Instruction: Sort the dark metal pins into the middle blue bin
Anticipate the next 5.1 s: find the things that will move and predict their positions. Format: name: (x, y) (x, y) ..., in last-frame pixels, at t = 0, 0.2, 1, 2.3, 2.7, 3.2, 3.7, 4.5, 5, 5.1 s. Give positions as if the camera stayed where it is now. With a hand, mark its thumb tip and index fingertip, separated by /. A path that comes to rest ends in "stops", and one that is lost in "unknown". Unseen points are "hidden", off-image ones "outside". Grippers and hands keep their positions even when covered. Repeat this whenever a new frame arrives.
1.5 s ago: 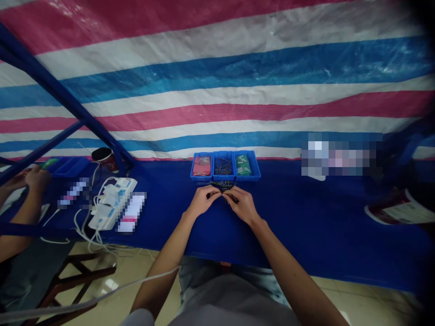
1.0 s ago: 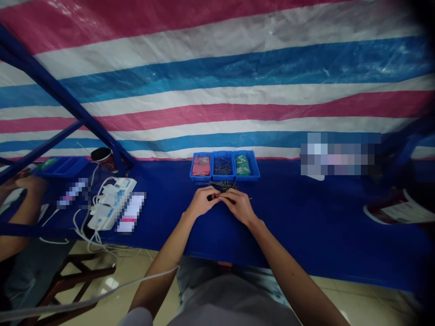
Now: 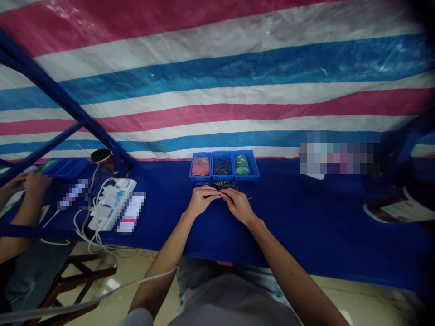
right hand: (222, 194)/(217, 192) (222, 195)/(218, 193) (223, 194)/(220, 193) (223, 194)/(221, 195) (224, 193)/(223, 196) (225, 192)/(228, 201) (225, 191)/(231, 201) (225, 192)/(220, 192) (225, 191)/(225, 197) (225, 191)/(226, 198)

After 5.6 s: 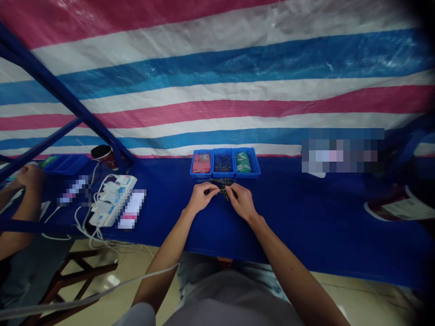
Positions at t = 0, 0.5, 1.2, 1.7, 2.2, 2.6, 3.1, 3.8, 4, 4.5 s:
dark metal pin: (223, 188) (230, 184) (229, 170) hidden hidden hidden hidden hidden hidden hidden
right hand: (227, 187)/(230, 197) (232, 184)/(231, 190) (232, 171)/(229, 170) (229, 193)/(228, 192) (229, 191)/(228, 190) (226, 192)/(223, 192) (226, 193)/(219, 190) (227, 193)/(219, 192) (227, 192)/(221, 193) (225, 191)/(223, 194)

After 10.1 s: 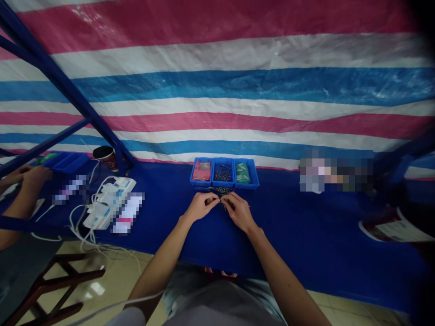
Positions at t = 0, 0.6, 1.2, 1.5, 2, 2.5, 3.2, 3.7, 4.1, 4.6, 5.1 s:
right hand: (224, 200)/(220, 201) (224, 200)/(221, 202) (224, 200)/(222, 202) (224, 200)/(222, 202) (225, 200)/(221, 201) (225, 200)/(221, 201) (225, 199)/(224, 204) (225, 200)/(221, 200) (225, 200)/(222, 202) (226, 199)/(223, 203) (226, 198)/(228, 208)

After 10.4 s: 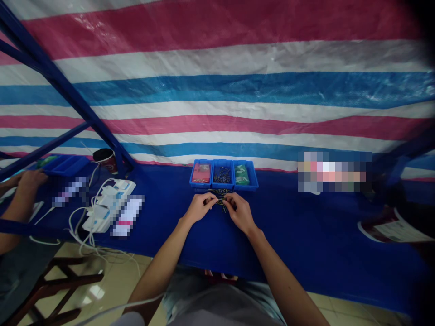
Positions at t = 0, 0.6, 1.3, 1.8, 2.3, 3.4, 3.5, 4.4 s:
right hand: (225, 201)/(224, 198) (226, 200)/(224, 203) (226, 201)/(224, 202) (226, 200)/(224, 202) (226, 199)/(225, 204) (227, 199)/(225, 202) (227, 199)/(225, 202) (226, 199)/(227, 206)

